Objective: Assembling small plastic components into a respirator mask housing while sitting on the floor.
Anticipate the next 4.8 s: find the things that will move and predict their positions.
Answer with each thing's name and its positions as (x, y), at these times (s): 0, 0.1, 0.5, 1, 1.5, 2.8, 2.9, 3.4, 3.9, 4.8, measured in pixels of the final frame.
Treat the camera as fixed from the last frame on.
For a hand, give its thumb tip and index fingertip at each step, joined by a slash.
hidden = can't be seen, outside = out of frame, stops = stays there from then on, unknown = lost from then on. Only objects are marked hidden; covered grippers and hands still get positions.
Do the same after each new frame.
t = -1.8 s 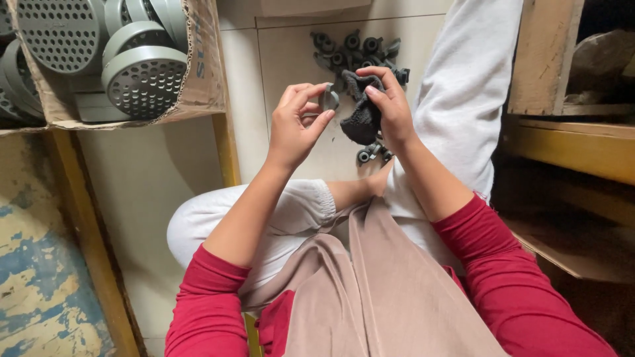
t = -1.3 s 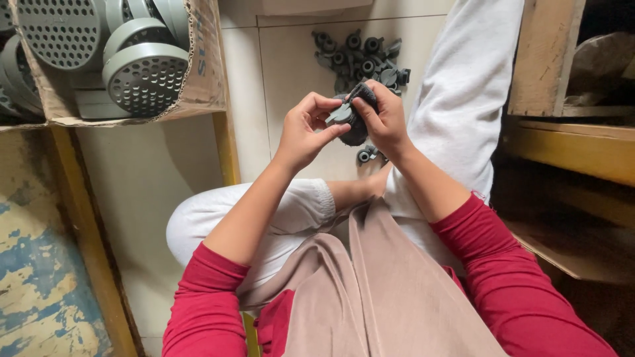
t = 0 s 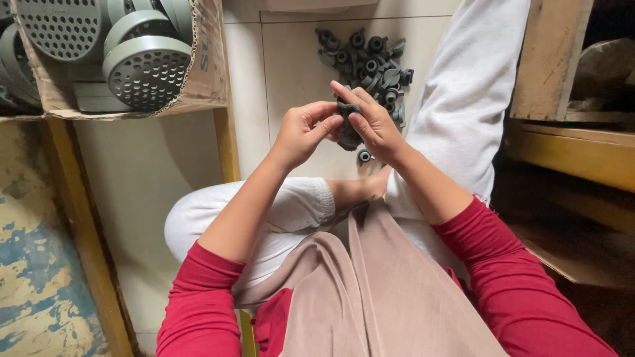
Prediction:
dark gray wiping cloth: (348, 129) (355, 126) (356, 123) (352, 120) (363, 114) (348, 129) (353, 122) (357, 118) (364, 117) (381, 107)
small gray plastic valve piece: (346, 109) (350, 122) (343, 125) (338, 104) (341, 102) (344, 95) (344, 94) (335, 98) (342, 107) outside
left hand: (342, 116)/(346, 107) (347, 123)/(350, 116) (344, 134)/(339, 122) (338, 113)/(333, 102) (341, 116)/(332, 107) (343, 109)/(336, 97) (346, 108)/(339, 95) (331, 98)/(339, 94) (338, 108)/(344, 100) outside
right hand: (354, 114)/(337, 84) (354, 105)/(333, 93) (340, 109)/(336, 112) (341, 105)/(342, 111) (347, 107)/(359, 113) (351, 104)/(349, 89) (351, 102)/(352, 84) (345, 106)/(345, 92) (351, 110)/(356, 101) (385, 82)/(385, 74)

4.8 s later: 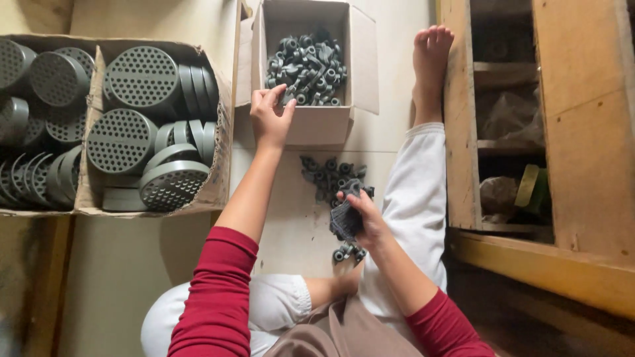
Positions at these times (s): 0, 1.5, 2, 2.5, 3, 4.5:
dark gray wiping cloth: (346, 213) (367, 194) (328, 206) (315, 225) (312, 213) (337, 202)
small gray plastic valve piece: (338, 256) (345, 246) (308, 210) (279, 214) (278, 212) (299, 217)
left hand: (293, 101)/(284, 86) (341, 253)/(348, 235) (311, 217)/(309, 203) (295, 216)/(296, 199) (288, 216)/(294, 205) (299, 207)/(306, 205)
right hand: (348, 195)/(348, 189) (370, 193)/(366, 189) (341, 199)/(332, 191) (310, 242)/(307, 226) (329, 213)/(324, 209) (328, 202)/(328, 181)

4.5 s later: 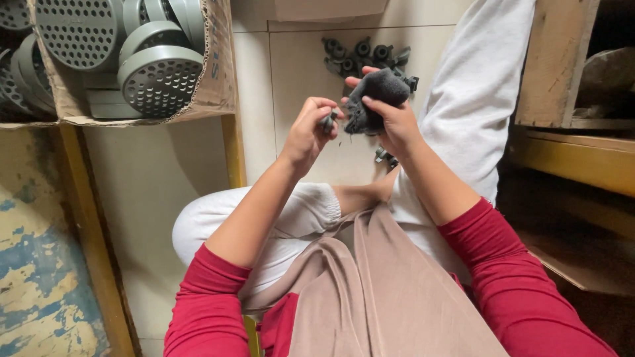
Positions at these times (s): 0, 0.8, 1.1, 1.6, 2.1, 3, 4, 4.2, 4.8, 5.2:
dark gray wiping cloth: (375, 99) (350, 110) (358, 127) (350, 133) (352, 129) (380, 136) (361, 120) (360, 111) stops
small gray plastic valve piece: (327, 121) (337, 111) (354, 105) (337, 113) (337, 119) (356, 121) (348, 100) (340, 102) (336, 98) (320, 100)
left hand: (327, 108)/(335, 105) (338, 119)/(337, 100) (354, 117)/(349, 98) (344, 122)/(334, 114) (337, 121)/(335, 121) (352, 129)/(357, 121) (348, 113)/(347, 92) (349, 122)/(344, 111) (336, 105)/(333, 111) (308, 99)/(324, 108)
right hand: (364, 100)/(364, 71) (354, 102)/(347, 81) (361, 100)/(350, 99) (345, 129)/(345, 110) (345, 135)/(345, 118) (368, 113)/(360, 120) (359, 104)/(358, 98) (357, 101)/(360, 95) (350, 104)/(352, 99) (348, 107)/(352, 99)

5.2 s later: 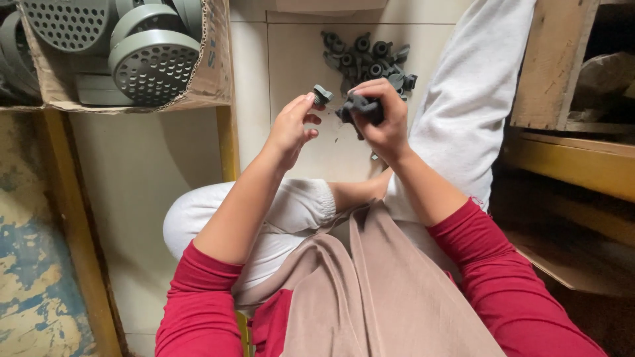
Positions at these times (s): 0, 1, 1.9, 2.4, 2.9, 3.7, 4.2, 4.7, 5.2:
dark gray wiping cloth: (361, 110) (366, 110) (376, 101) (368, 108) (378, 102) (356, 117) (364, 109) (366, 135) (363, 117)
small gray plastic valve piece: (321, 96) (348, 114) (354, 110) (352, 112) (350, 105) (337, 98) (349, 121) (360, 117) (353, 83)
left hand: (310, 95)/(325, 104) (346, 118)/(338, 118) (347, 112)/(354, 96) (349, 114)/(354, 105) (340, 108)/(350, 102) (331, 104)/(333, 101) (346, 126)/(345, 117) (357, 119)/(357, 109) (329, 100)/(317, 77)
right hand: (351, 104)/(355, 96) (354, 100)/(358, 100) (383, 77)/(380, 80) (363, 102)/(364, 95) (388, 81)/(380, 86) (352, 100)/(356, 94) (357, 90)/(359, 85) (351, 95)/(344, 98) (359, 78)/(355, 76)

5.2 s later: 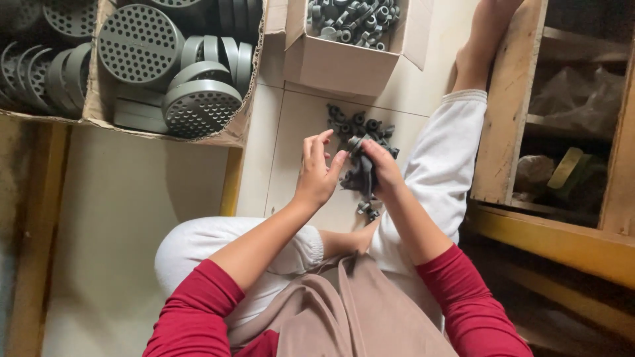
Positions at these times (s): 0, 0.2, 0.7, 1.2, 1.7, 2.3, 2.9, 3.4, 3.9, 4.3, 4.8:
dark gray wiping cloth: (361, 173) (370, 116) (387, 67) (373, 168) (371, 167) (351, 156) (353, 147) (352, 149) (354, 146) (368, 167) (363, 146)
small gray plastic valve piece: (356, 145) (371, 81) hidden hidden hidden hidden hidden hidden hidden hidden hidden
small gray plastic valve piece: (363, 207) (363, 207) (363, 207) (356, 201) (357, 192) (348, 139) (341, 137) (346, 141) (347, 141) (354, 145) (353, 147)
left hand: (342, 154)/(331, 135) (348, 182)/(345, 161) (357, 236)/(360, 229) (347, 217)/(347, 216) (350, 208)/(354, 200) (344, 146)/(343, 131) (339, 145)/(339, 125) (348, 150)/(346, 137) (348, 150)/(345, 138) (351, 150)/(356, 136) (348, 140)/(351, 139)
right hand: (362, 142)/(357, 140) (378, 75)/(367, 81) (401, 27)/(386, 23) (376, 177)/(369, 160) (370, 171)/(366, 158) (357, 143)/(345, 127) (355, 137)/(346, 122) (355, 135)/(351, 134) (355, 141)/(352, 137) (355, 141)/(348, 146) (362, 138)/(353, 130)

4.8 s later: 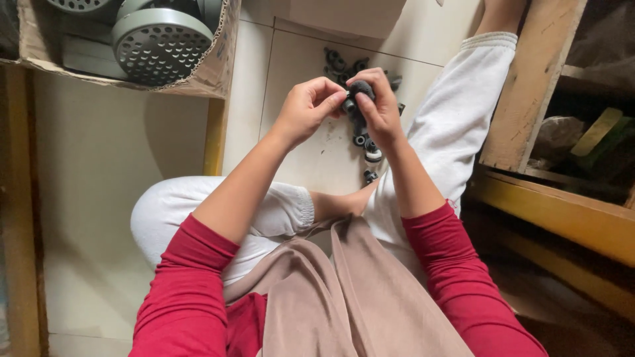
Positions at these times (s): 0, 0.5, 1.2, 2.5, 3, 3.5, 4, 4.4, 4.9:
dark gray wiping cloth: (361, 102) (357, 96) (347, 107) (372, 103) (369, 114) (354, 111) (355, 100) (352, 117) (359, 119)
small gray plastic valve piece: (349, 103) (343, 96) (336, 97) (359, 110) (359, 111) (343, 89) (344, 89) (349, 87) (340, 79)
left hand: (344, 94)/(348, 93) (339, 78)/(342, 116) (344, 105)/(334, 113) (354, 108)/(346, 123) (356, 116)/(347, 116) (344, 101)/(334, 94) (343, 101)/(338, 92) (347, 95)/(343, 94) (345, 91)/(329, 98)
right hand: (360, 93)/(350, 83) (351, 89)/(353, 84) (350, 99)/(338, 87) (372, 96)/(367, 90) (364, 86)/(357, 91) (352, 87)/(351, 90) (360, 83)/(355, 84) (365, 81)/(355, 86) (352, 97)/(349, 61)

